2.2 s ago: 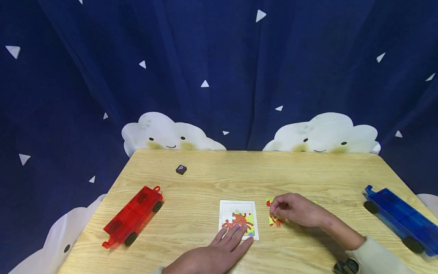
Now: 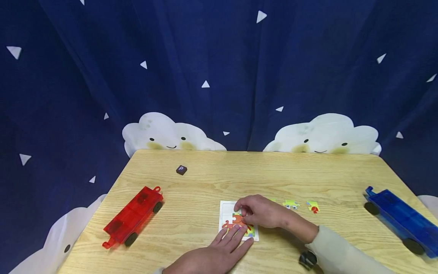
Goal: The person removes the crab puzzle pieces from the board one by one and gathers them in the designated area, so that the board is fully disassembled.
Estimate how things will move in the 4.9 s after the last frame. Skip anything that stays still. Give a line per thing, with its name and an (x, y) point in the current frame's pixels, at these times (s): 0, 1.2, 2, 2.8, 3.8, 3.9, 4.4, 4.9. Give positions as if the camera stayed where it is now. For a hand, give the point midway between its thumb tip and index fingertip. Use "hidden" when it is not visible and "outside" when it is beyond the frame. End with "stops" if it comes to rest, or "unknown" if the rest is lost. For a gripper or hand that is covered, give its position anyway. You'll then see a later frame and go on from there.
orange crab body center puzzle piece: (239, 219) (239, 218) (239, 218) (256, 211) (297, 218) (298, 220) stops
right hand: (242, 216) (241, 215) (240, 209) (257, 201) (295, 207) stops

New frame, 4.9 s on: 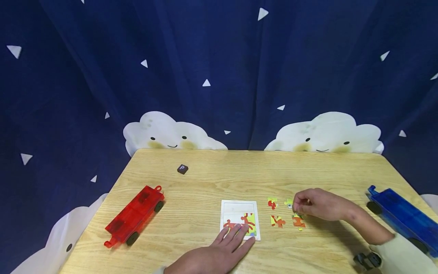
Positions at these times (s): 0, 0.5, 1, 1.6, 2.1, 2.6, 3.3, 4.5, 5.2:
yellow edge puzzle piece with orange crab arm: (249, 218) (249, 218) (249, 218) (249, 219) (248, 218) (249, 219) (263, 214) (320, 221) (321, 223)
right hand: (297, 209) (284, 209) (258, 209) (251, 211) (249, 211) (247, 211) (261, 206) (315, 213) (316, 215)

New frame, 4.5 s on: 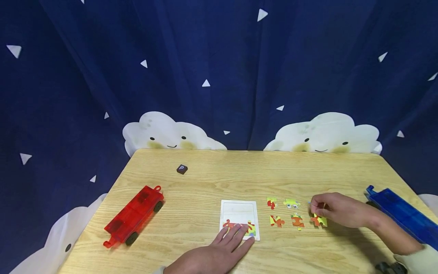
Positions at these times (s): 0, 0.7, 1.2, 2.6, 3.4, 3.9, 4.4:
left hand: (251, 259) (250, 259) (251, 259) (246, 244) (228, 216) unknown
right hand: (314, 213) (315, 214) (315, 214) (288, 209) (235, 225) stops

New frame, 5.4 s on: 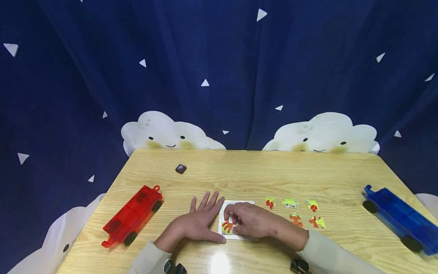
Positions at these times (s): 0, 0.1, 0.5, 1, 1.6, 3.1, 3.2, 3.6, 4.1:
corner puzzle piece with crab legs and orange tab: (227, 227) (228, 227) (227, 227) (228, 227) (230, 227) (278, 241) stops
right hand: (233, 224) (233, 224) (234, 225) (232, 223) (232, 218) (280, 230) (280, 230) (282, 229) (270, 223)

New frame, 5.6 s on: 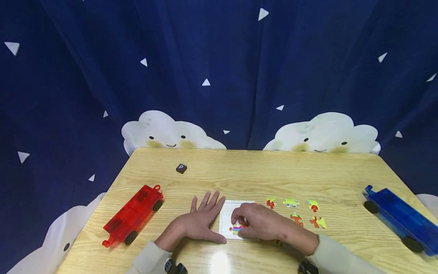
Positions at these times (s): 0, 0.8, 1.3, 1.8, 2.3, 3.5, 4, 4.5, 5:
rainbow-striped puzzle piece: (237, 229) (236, 230) (236, 229) (237, 230) (238, 230) (302, 241) stops
right hand: (239, 229) (239, 229) (240, 229) (239, 222) (240, 224) (300, 231) (300, 233) (291, 224) (260, 222)

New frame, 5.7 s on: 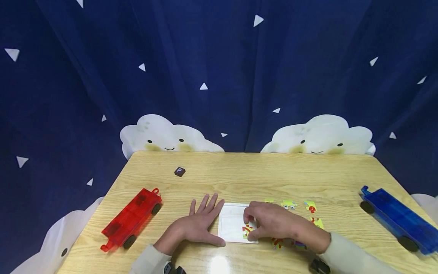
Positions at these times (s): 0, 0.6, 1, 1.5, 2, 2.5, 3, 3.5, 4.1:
yellow puzzle piece with crab legs and blue corner: (248, 231) (248, 231) (248, 232) (267, 227) (307, 233) (323, 242) stops
right hand: (250, 232) (250, 230) (248, 223) (268, 217) (306, 222) (321, 230) (322, 233) (322, 233) (321, 229)

